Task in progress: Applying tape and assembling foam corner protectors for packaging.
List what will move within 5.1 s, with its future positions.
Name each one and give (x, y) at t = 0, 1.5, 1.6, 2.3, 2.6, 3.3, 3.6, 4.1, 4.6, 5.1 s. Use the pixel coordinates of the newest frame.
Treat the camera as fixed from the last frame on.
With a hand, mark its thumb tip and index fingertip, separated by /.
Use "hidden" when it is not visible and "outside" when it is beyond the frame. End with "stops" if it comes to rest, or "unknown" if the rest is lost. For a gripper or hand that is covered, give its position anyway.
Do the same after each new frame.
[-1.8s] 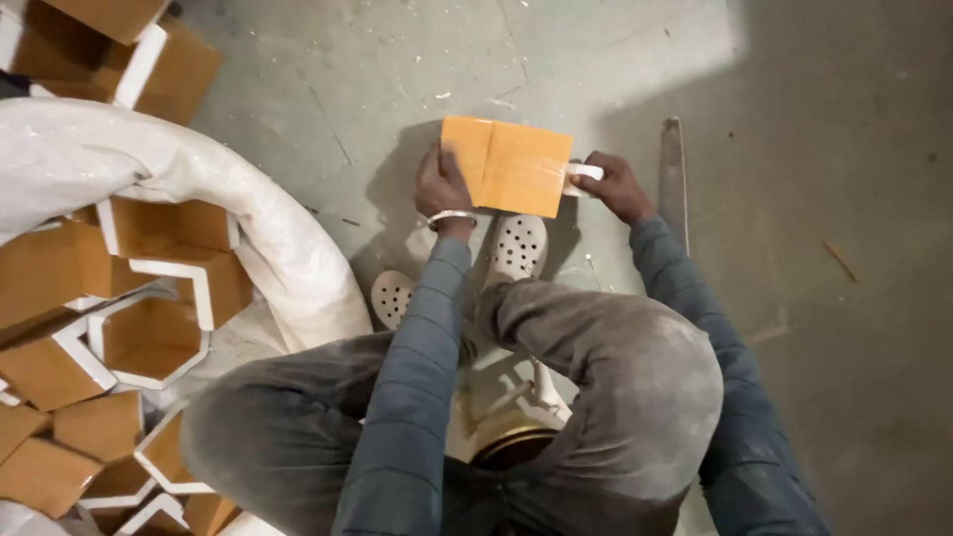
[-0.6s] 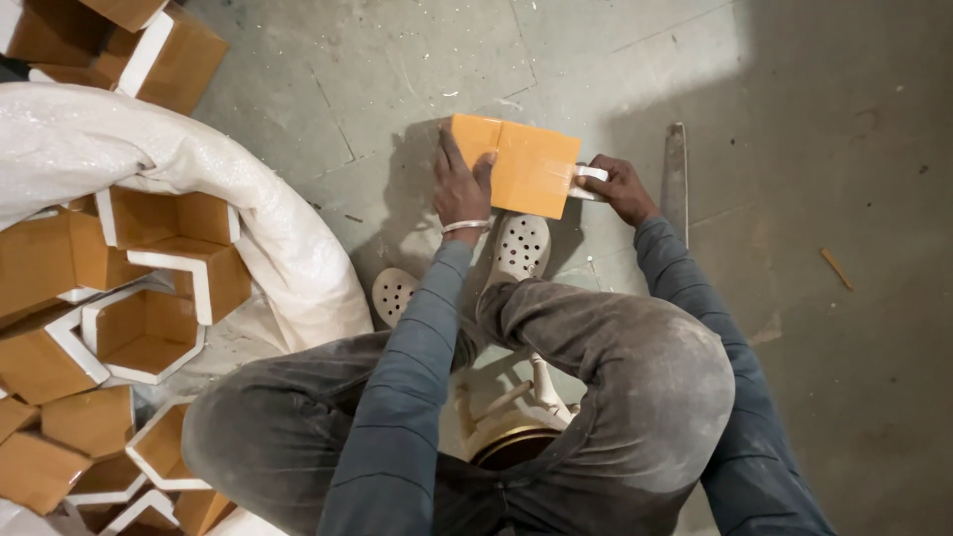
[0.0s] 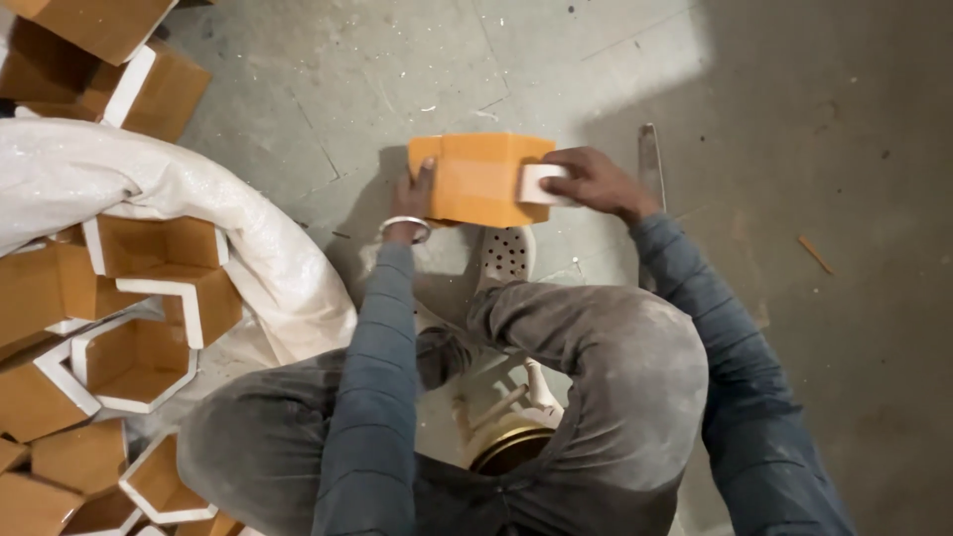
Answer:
tape-wrapped cardboard corner protector: (476, 179) (446, 169) (446, 173) (447, 180) (447, 180) (425, 158) (418, 165) (407, 161) (402, 157) (401, 155)
clear tape roll with white core: (543, 185) (502, 191) (501, 194) (509, 201) (501, 196) (545, 215) (563, 222) (592, 234) (595, 237) (598, 241)
left hand: (429, 161)/(422, 168) (481, 210)/(391, 177) (482, 205)/(394, 175) (509, 218)/(467, 166) (495, 206)/(467, 167) (494, 167)/(490, 169) (493, 173)/(491, 174) (476, 168)/(475, 173) (478, 163)/(476, 156) (449, 201)/(447, 202)
right hand: (548, 179)/(545, 176) (480, 192)/(488, 174) (480, 193)/(492, 181) (497, 205)/(490, 185) (485, 197)/(486, 178) (493, 184)/(491, 161) (493, 186)/(490, 170) (564, 243)/(565, 224) (465, 175)/(440, 148) (456, 163)/(428, 158)

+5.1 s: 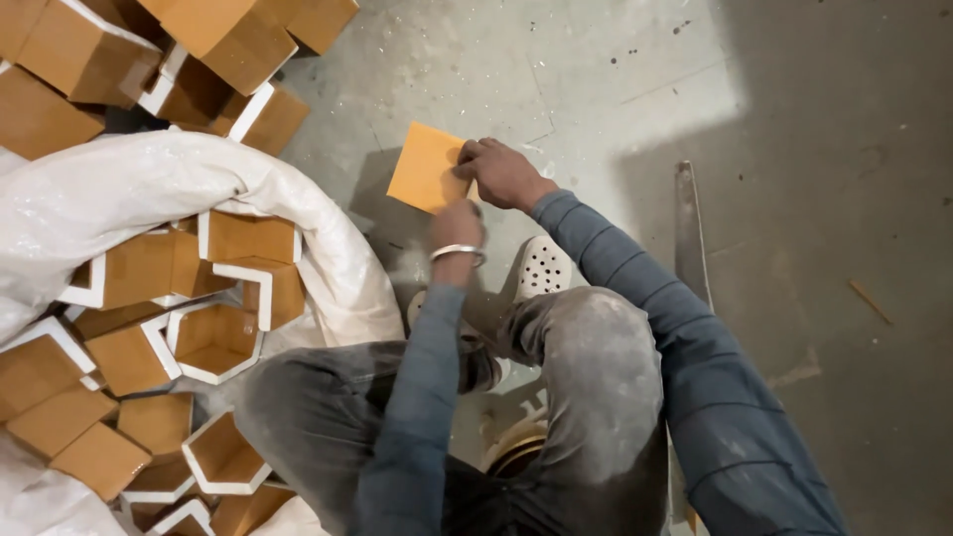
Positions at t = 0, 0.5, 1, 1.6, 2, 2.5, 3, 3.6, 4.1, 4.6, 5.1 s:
tape-wrapped cardboard corner protector: (432, 170) (448, 172) (454, 167) (455, 178) (483, 203) (484, 198) (479, 193) (455, 195) stops
clear tape roll with white core: (610, 256) (612, 259) (612, 259) (612, 259) (612, 259) (596, 244) (565, 220) (506, 205) (499, 208) (507, 213) (549, 247)
left hand: (473, 215)/(472, 216) (459, 197)/(423, 157) (466, 193)/(432, 154) (445, 160)/(420, 169) (490, 226)/(440, 168) (489, 223)/(429, 162) (483, 209)/(435, 152) (504, 206)/(493, 177) (476, 184)/(474, 191) (483, 183)/(479, 187) (415, 147)/(411, 152)
right hand: (479, 177)/(455, 172) (502, 181)/(494, 161) (490, 204)/(482, 178) (498, 219)/(498, 196) (516, 203)/(516, 195) (565, 229)/(578, 212) (582, 232)/(585, 228) (518, 215)/(519, 211) (494, 224)/(501, 211) (499, 224)/(506, 216) (537, 250)/(555, 243)

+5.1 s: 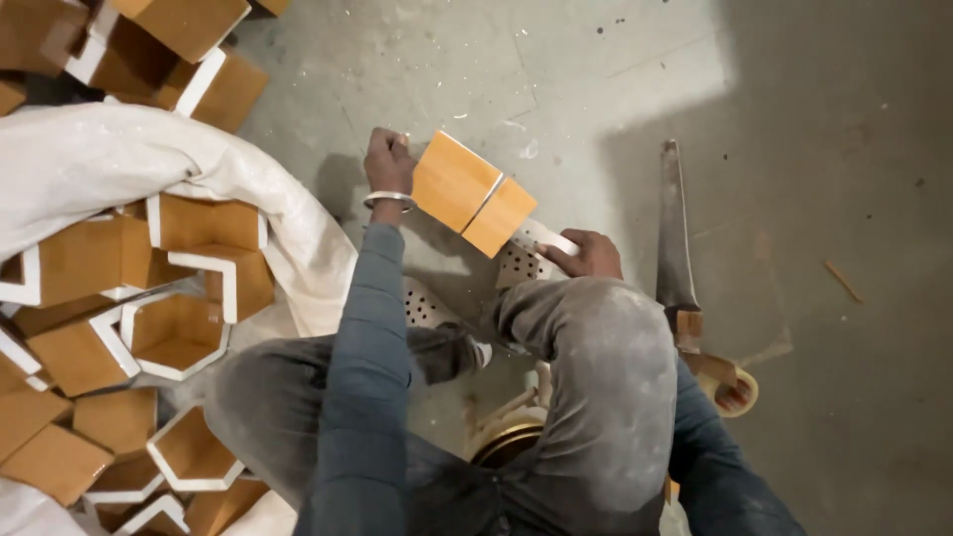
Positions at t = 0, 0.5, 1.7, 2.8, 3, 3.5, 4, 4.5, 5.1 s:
tape-wrapped cardboard corner protector: (471, 192) (473, 189) (480, 195) (477, 218) (472, 232) (462, 236) (473, 242) (472, 243) (482, 247)
clear tape roll with white core: (549, 243) (545, 231) (540, 232) (499, 208) (478, 207) (475, 222) (524, 242) (523, 237) (520, 230)
left hand: (400, 134)/(397, 139) (412, 126)/(408, 135) (465, 137)/(442, 174) (449, 173)/(434, 158) (464, 211)/(450, 189) (500, 259)/(417, 211) (495, 255)/(411, 201) (502, 248)/(456, 194) (510, 262)/(497, 202)
right hand: (538, 246)/(555, 237) (538, 229)/(543, 240) (532, 229)/(533, 226) (487, 196)/(499, 195) (462, 192)/(475, 189) (454, 201)/(470, 196) (504, 230)/(518, 227) (502, 230)/(514, 225) (503, 229)/(510, 201)

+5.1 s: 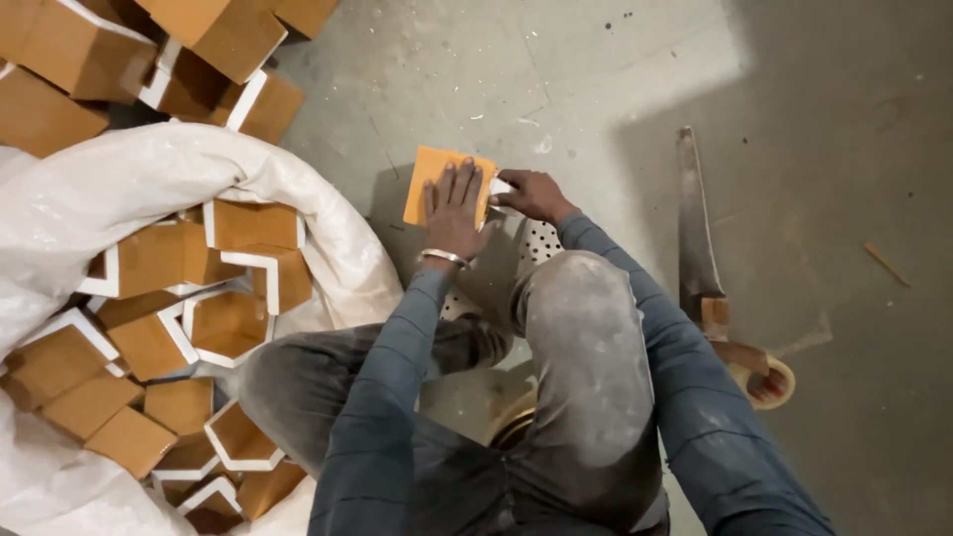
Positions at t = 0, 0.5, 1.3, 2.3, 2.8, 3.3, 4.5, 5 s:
tape-wrapped cardboard corner protector: (448, 189) (434, 189) (431, 190) (412, 185) (421, 183) (422, 177) hidden hidden
clear tape roll with white core: (503, 194) (535, 198) (589, 204) (583, 193) stops
large white sack of corner protectors: (171, 335) (171, 335) (171, 335) (171, 335) (171, 335) (171, 335) (204, 394) (231, 449)
left hand: (496, 224)/(478, 167) (498, 175)/(492, 172) (495, 176)/(495, 178) (492, 214)/(488, 213) (447, 193)/(403, 160) (444, 200)/(401, 161) (394, 379)/(375, 370) (433, 470)/(417, 463)
right hand: (492, 198)/(498, 173) (498, 192)/(497, 167) (571, 213)/(565, 203) (453, 177)/(427, 175) (471, 155)/(459, 143) (435, 184)/(437, 192) (386, 302)/(368, 265) (410, 264)/(404, 224)

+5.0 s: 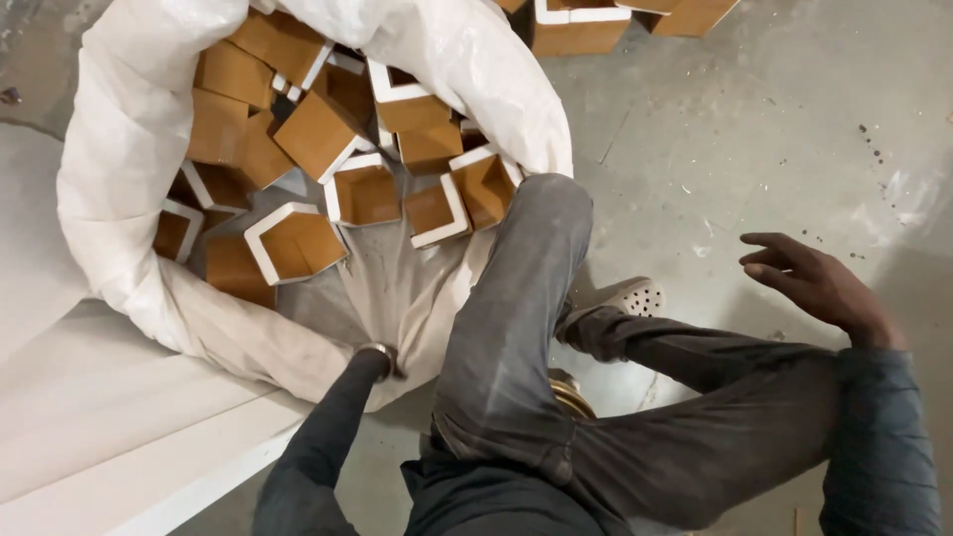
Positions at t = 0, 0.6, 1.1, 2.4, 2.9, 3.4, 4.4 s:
hand saw with wooden handle: (802, 434) (802, 434) (802, 434) (802, 434) (802, 434) (822, 393) (859, 314)
large white sack of corner protectors: (313, 186) (344, 96) stops
small L-shaped foam and cardboard piece: (439, 213) (454, 198) (466, 186) (713, 166) (663, 195) (673, 197) (665, 218)
open foam-lined cardboard corner protector: (485, 185) hidden hidden (862, 241) (841, 300) stops
left hand: (403, 379)/(390, 361) (471, 167)/(450, 162) (448, 200)/(443, 192) (721, 190)/(752, 146) (644, 205)/(655, 200) (651, 218)/(663, 199) (653, 250)/(679, 221)
right hand: (748, 267)/(747, 242) (781, 274)/(783, 252) (777, 275)/(782, 249) (875, 277)/(916, 254) (754, 384)/(772, 388) (737, 428)/(748, 433) (764, 417)/(770, 420)

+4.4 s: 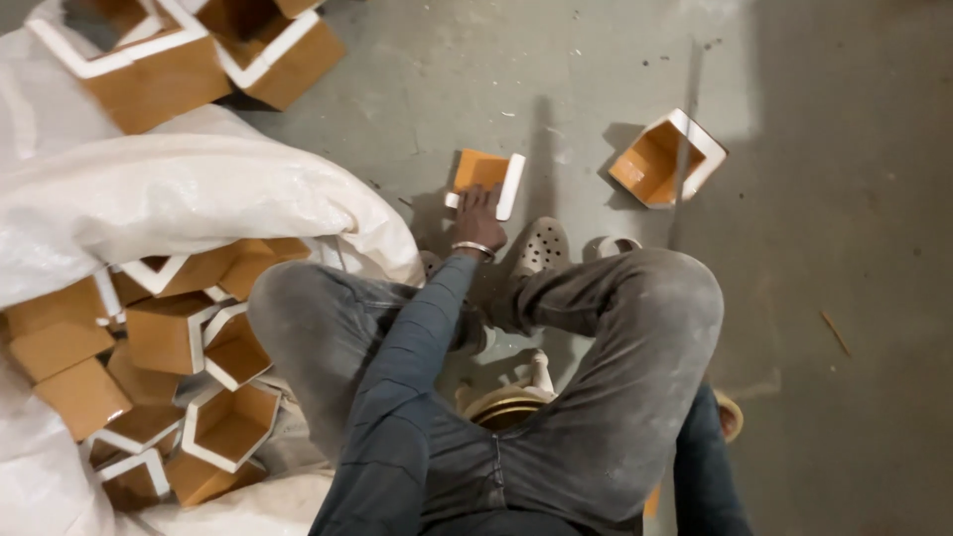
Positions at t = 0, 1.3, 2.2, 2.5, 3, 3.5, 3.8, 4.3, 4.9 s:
hand saw with wooden handle: (683, 156) (537, 105) (536, 108) (541, 106) (539, 111) stops
small L-shaped foam and cardboard piece: (485, 183) (514, 135) stops
left hand: (496, 222)/(495, 181) (517, 176)/(521, 153) (519, 175)/(521, 152) (510, 170)/(508, 136) (527, 204)/(518, 153) (529, 204)/(508, 152) (531, 205)/(513, 151) (517, 204)/(514, 153) (520, 205)/(513, 155)
right hand: (671, 313)/(683, 302) (543, 203)/(549, 195) stops

